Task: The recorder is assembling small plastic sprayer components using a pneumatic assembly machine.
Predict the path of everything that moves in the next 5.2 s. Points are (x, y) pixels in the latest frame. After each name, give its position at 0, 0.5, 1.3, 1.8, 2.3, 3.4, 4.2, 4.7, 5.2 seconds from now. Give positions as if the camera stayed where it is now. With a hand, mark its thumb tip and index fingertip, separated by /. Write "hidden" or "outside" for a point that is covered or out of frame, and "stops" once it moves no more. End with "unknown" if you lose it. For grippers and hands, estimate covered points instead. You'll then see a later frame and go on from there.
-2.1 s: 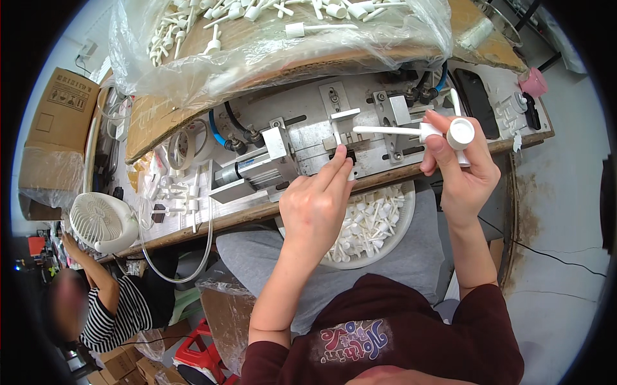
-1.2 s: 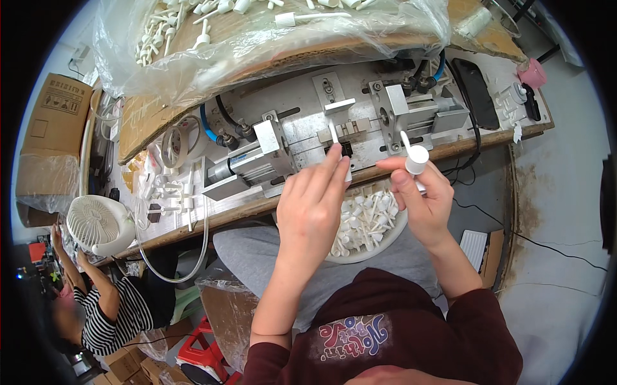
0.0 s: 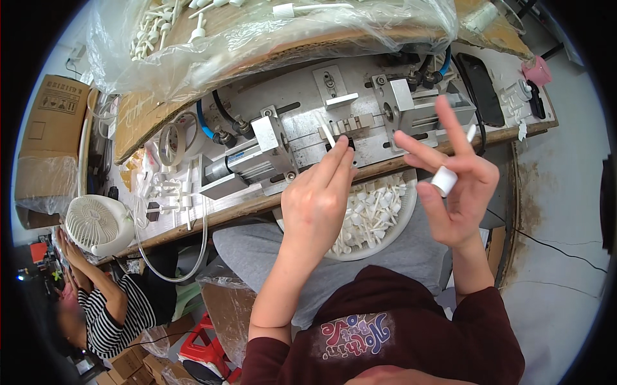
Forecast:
white plastic sprayer nozzle: (330, 137) (336, 130) (339, 127) hidden hidden hidden hidden hidden hidden
white plastic sprayer nozzle: (450, 170) (452, 182) (357, 174) (335, 126) (332, 120) hidden hidden hidden hidden
white plastic sprayer nozzle: hidden hidden hidden outside (377, 90) (340, 146) hidden hidden hidden
white plastic sprayer nozzle: (304, 9) (304, 9) (304, 9) (304, 9) (304, 9) (293, 66) (336, 125) (336, 129) hidden
white plastic sprayer nozzle: hidden hidden hidden hidden hidden hidden hidden (367, 157) (336, 131)
white plastic sprayer nozzle: hidden hidden hidden hidden hidden hidden hidden (380, 177) (392, 172)
white plastic sprayer nozzle: hidden hidden hidden hidden hidden hidden hidden (393, 150) (404, 159)
left hand: (350, 174)/(346, 154) (352, 171)/(349, 153) (354, 188)/(347, 156) (350, 173)/(347, 156) (344, 162)/(340, 137) (291, 113)/(289, 83) (349, 172)/(349, 153) (368, 192)/(359, 154) (351, 175)/(347, 159)
right hand: (420, 181)/(436, 153) (468, 203)/(453, 111) (368, 165)/(357, 37) (319, 4)/outside (376, 133)/(378, 100) (365, 92)/(361, 72) outside (366, 152)/(366, 158) (390, 164)/(385, 156)

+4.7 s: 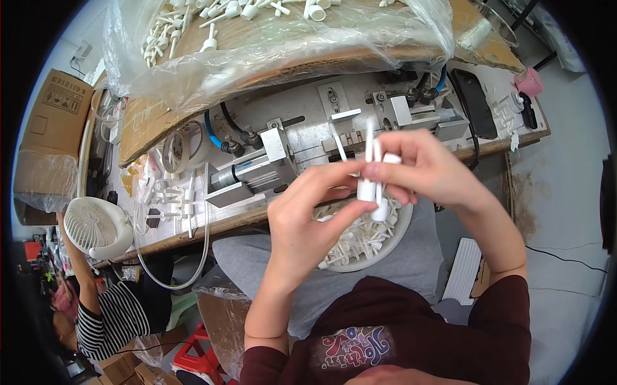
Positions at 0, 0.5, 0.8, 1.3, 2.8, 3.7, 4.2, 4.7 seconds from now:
white plastic sprayer nozzle: (367, 168) (337, 145) (337, 142) hidden hidden hidden hidden hidden
white plastic sprayer nozzle: (380, 188) (390, 183) (396, 189) (353, 172) hidden hidden hidden hidden
white plastic sprayer nozzle: (391, 162) (401, 171) (405, 169) (404, 149) (336, 143) hidden hidden hidden
white plastic sprayer nozzle: (210, 40) (210, 40) (210, 40) (210, 40) hidden (197, 66) (329, 159) (343, 151)
left hand: (367, 202)/(360, 166) (350, 187)/(347, 171) (349, 187)/(345, 168) (362, 206)/(359, 184) (243, 33)/(228, 18) (209, 72)/(205, 62) (338, 202)/(334, 163) (355, 190)/(354, 171)
right hand: (367, 164)/(366, 170) (389, 176)/(384, 168) (388, 175)/(395, 157) (391, 157)/(389, 138) (353, 185)/(350, 174) (308, 2)/outside (332, 21)/outside (336, 4)/outside

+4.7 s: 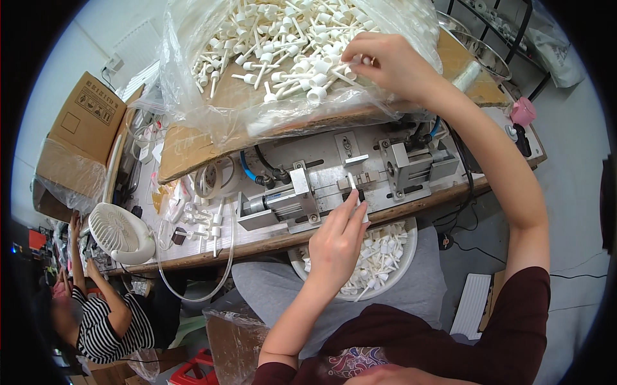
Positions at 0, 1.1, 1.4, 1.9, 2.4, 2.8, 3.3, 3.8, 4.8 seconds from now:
white plastic sprayer nozzle: (355, 190) (358, 207) hidden hidden hidden hidden hidden hidden hidden
white plastic sprayer nozzle: hidden (377, 184) (356, 201) (349, 179) (352, 194) hidden hidden hidden hidden
white plastic sprayer nozzle: hidden (356, 225) (335, 222) (329, 222) (329, 219) (348, 189) (349, 179) (350, 178) hidden
left hand: (364, 223)/(363, 205) (351, 245)/(348, 220) (351, 249)/(336, 226) (347, 248)/(333, 228) (339, 245)/(333, 224) (357, 222)/(354, 208) (361, 217)/(358, 204) (361, 217)/(357, 203) (357, 224)/(355, 207)
right hand: (351, 66)/(345, 57) (385, 216)/(381, 198) (371, 223)/(363, 208) (368, 222)/(363, 208) (353, 174)/(350, 160) (308, 83)/(297, 72) (319, 65)/(317, 58) (333, 19)/(340, 27) (405, 203)/(395, 180)

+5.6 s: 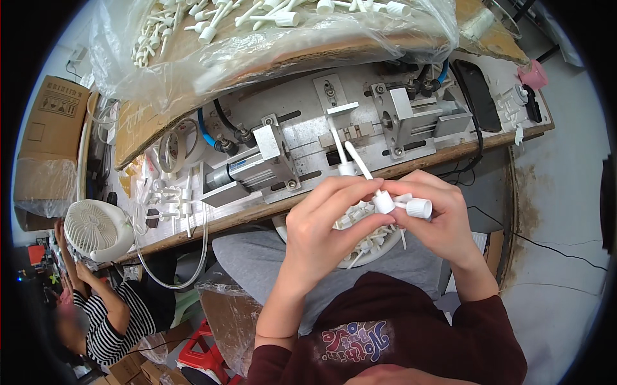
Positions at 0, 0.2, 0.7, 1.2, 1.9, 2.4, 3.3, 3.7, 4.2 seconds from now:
white plastic sprayer nozzle: (372, 183) (365, 179) (335, 135) (339, 153) hidden hidden hidden hidden hidden
white plastic sprayer nozzle: (385, 202) (384, 204) (383, 209) (379, 225) (338, 153) (335, 138) hidden hidden hidden
white plastic sprayer nozzle: (413, 207) (412, 202) (423, 190) (415, 190) (442, 176) (418, 196) (334, 136) (334, 136) hidden
white plastic sprayer nozzle: (402, 198) (402, 195) (418, 182) (413, 178) (405, 170) (400, 163) (419, 176) (402, 184) (350, 166)
left hand: (379, 214)/(374, 181) (366, 212)/(361, 185) (348, 181)/(346, 164) (379, 229)/(374, 179) (349, 192)/(346, 172) (348, 182)/(344, 162) (346, 182)/(344, 161) (348, 180)/(346, 161) (364, 245)/(363, 229)
right hand: (391, 212)/(382, 182) (389, 209)/(380, 184) (404, 196)/(396, 184) (408, 190)/(392, 187) (428, 176)/(420, 157) (403, 197)/(408, 172) (403, 191)/(414, 176) (397, 216)/(397, 187) (362, 199)/(359, 180)

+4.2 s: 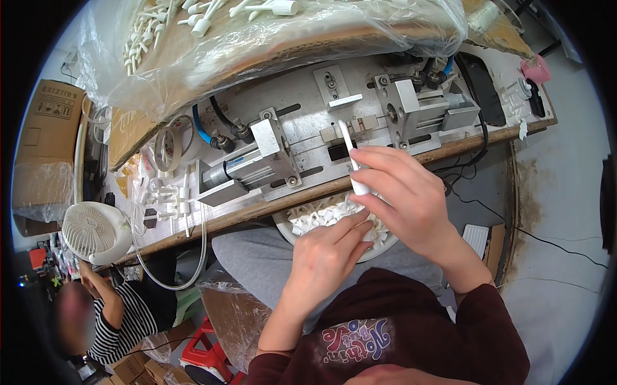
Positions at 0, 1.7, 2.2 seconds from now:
left hand: (367, 243)/(366, 226) (352, 216)/(328, 195) (314, 232)/(288, 209)
right hand: (365, 196)/(363, 176) (352, 222)/(360, 183) (392, 222)/(402, 196)

